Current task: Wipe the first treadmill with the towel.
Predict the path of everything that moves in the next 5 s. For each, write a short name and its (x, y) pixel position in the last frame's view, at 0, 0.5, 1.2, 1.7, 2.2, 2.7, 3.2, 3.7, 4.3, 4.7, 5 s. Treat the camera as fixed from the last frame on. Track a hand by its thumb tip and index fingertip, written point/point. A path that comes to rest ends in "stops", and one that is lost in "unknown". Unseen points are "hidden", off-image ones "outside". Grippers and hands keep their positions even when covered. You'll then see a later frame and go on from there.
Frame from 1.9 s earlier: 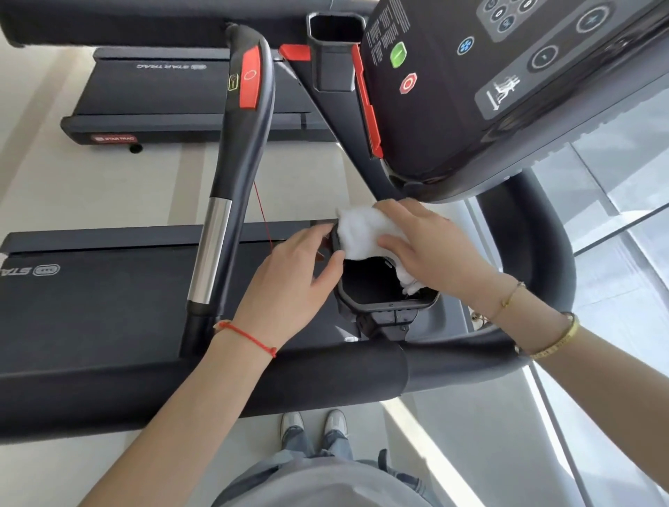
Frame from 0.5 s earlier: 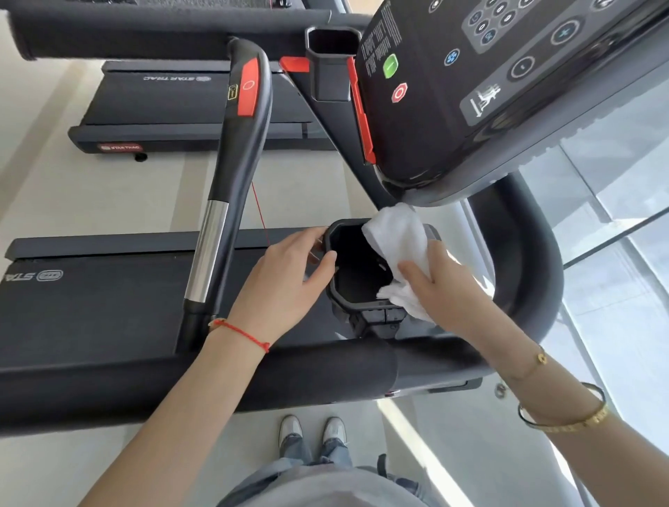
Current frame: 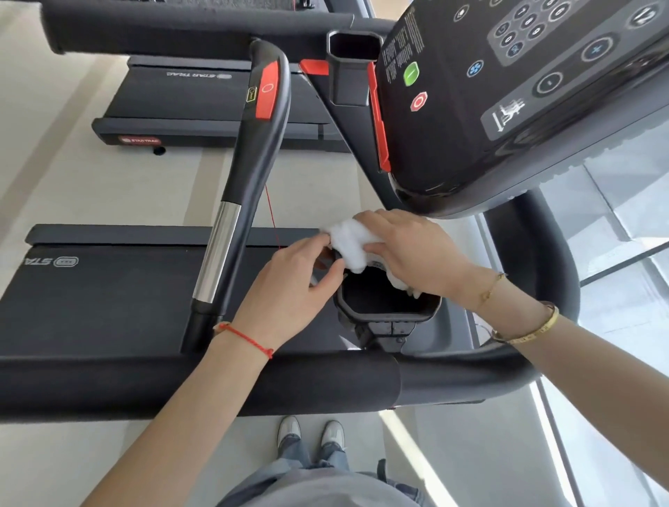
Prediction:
white towel: (361, 247) (420, 262) (387, 323) (383, 319) (406, 311) (374, 249) (377, 249) (395, 250) (360, 254) (387, 254) (369, 253)
left hand: (341, 261)/(340, 243) (341, 259)/(346, 239) (328, 258)/(340, 249) (332, 259)/(340, 251) (334, 259)/(342, 249) (330, 257)/(339, 248) (338, 258)/(340, 244) (346, 262)/(343, 246) (345, 264)/(341, 259) (347, 264)/(345, 250) (346, 264)/(341, 250)
right hand: (367, 239)/(357, 217) (430, 254)/(415, 227) (387, 329)/(376, 305) (374, 320)/(376, 309) (430, 307)/(402, 285) (382, 242)/(375, 215) (389, 243)/(378, 210) (405, 251)/(412, 219) (359, 242)/(344, 214) (391, 264)/(389, 212) (380, 248)/(361, 213)

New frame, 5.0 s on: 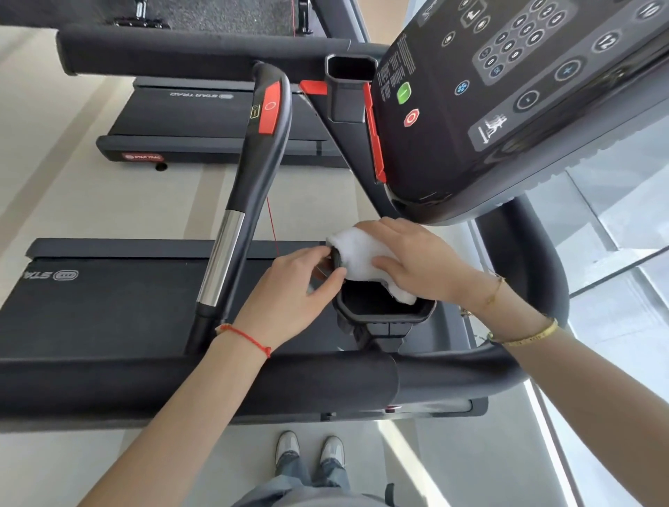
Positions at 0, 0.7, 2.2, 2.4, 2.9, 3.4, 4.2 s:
white towel: (366, 259) (406, 275) (376, 325) (363, 322) (366, 320) (341, 283) (361, 259)
left hand: (345, 268)/(340, 256) (344, 268)/(345, 259) (320, 253)/(336, 248) (324, 258)/(338, 246) (326, 256)/(339, 251) (313, 251)/(323, 237) (343, 268)/(341, 262)
right hand: (377, 254)/(358, 221) (400, 282)/(419, 264) (379, 331)/(366, 286) (354, 322)/(364, 308) (339, 309)/(371, 313) (325, 257)/(347, 275) (358, 253)/(351, 218)

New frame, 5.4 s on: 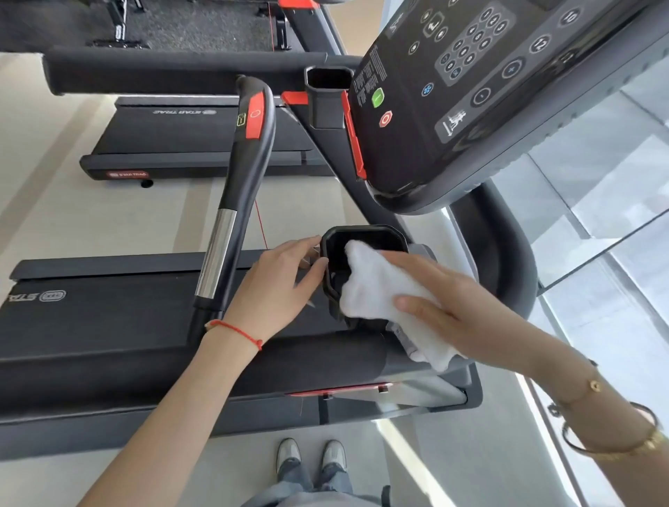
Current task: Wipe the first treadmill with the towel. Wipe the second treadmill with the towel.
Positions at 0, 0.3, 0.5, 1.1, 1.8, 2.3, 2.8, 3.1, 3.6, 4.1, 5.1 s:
white towel: (389, 295) (365, 310) (380, 307) (334, 361) (139, 379) outside outside outside outside outside outside
left hand: (325, 259)/(329, 239) (318, 260)/(323, 234) (317, 270)/(325, 242) (235, 343)/(245, 319) outside outside outside outside unknown
right hand: (394, 298)/(377, 255) (364, 305)/(357, 287) (384, 307)/(372, 288) (318, 372)/(304, 332) (100, 371)/(130, 337) outside outside outside outside outside outside

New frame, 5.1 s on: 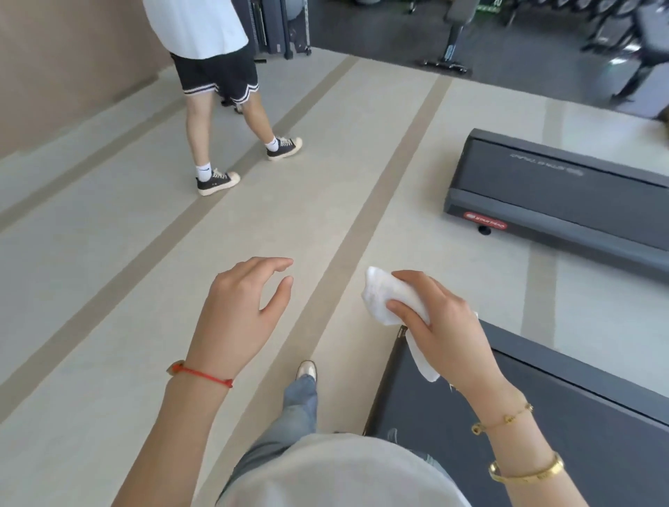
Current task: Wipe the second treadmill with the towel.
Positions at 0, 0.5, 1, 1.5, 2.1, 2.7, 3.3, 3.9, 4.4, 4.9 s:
white towel: (398, 308) (411, 187) (503, 128) (590, 102) outside outside outside outside outside outside
left hand: (284, 282)/(289, 268) (345, 142)/(351, 142) (463, 89)/(468, 89) (559, 70)/(565, 71) outside outside outside outside outside outside
right hand: (397, 300)/(394, 281) (411, 181)/(417, 172) (503, 121)/(511, 118) (593, 93)/(599, 99) outside outside outside outside outside outside

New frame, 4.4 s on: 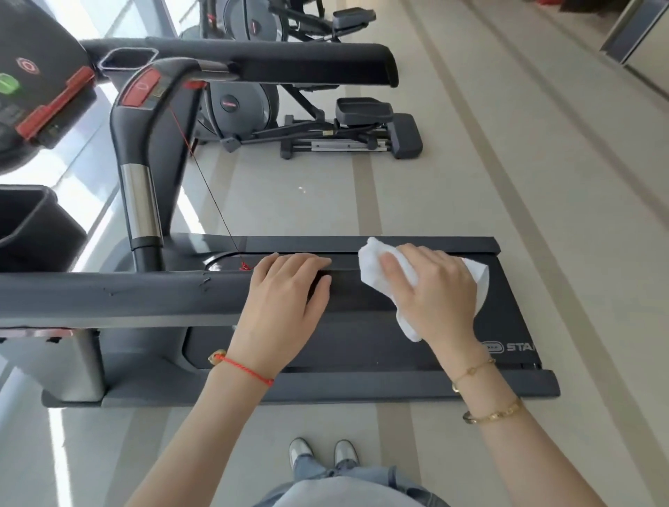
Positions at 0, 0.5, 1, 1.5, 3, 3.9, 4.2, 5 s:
white towel: (406, 278) (411, 285) (438, 281) (397, 286) (166, 283) (172, 285) (145, 290) (231, 282)
left hand: (320, 278)/(324, 266) (352, 278)/(356, 271) (354, 273)/(358, 274) (338, 272)/(346, 263) (46, 274)/(62, 271) (42, 274)/(61, 271) (42, 275)/(60, 269) (145, 268)/(160, 259)
right hand: (395, 252)/(401, 271) (410, 262)/(400, 258) (436, 265)/(427, 247) (379, 269)/(376, 261) (138, 259)/(161, 259) (145, 261)/(164, 269) (118, 276)/(141, 265) (210, 268)/(225, 261)

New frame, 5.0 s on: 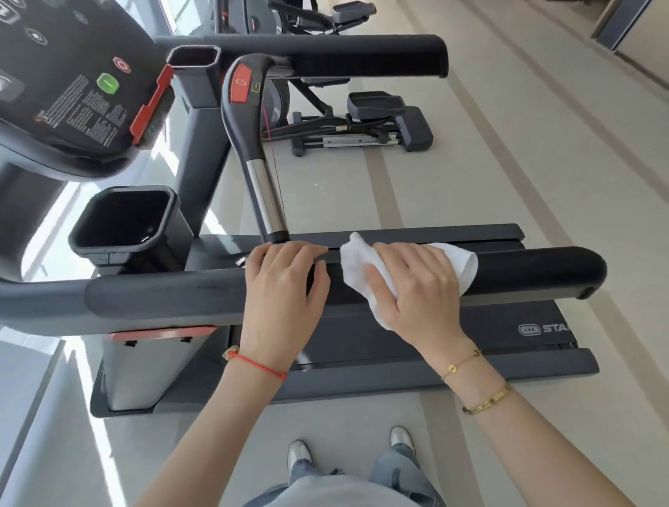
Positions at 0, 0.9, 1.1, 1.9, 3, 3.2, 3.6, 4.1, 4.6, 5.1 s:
white towel: (392, 273) (574, 269) (585, 258) (596, 262) (534, 268) (499, 269) (383, 275) (177, 285) (152, 286) (172, 245)
left hand: (315, 263)/(322, 254) (524, 256)/(506, 257) (524, 255)/(508, 257) (524, 255)/(508, 259) (473, 264)/(457, 254) (431, 261)/(421, 254) (310, 264)/(316, 262) (84, 275)/(98, 263) (67, 280)/(81, 281) (48, 250)/(56, 251)
right hand: (375, 260)/(377, 253) (571, 263)/(556, 248) (584, 233)/(570, 246) (600, 240)/(577, 241) (517, 270)/(504, 245) (477, 267)/(470, 246) (355, 271)/(358, 251) (135, 287)/(156, 262) (114, 280)/(144, 264) (157, 231)/(170, 219)

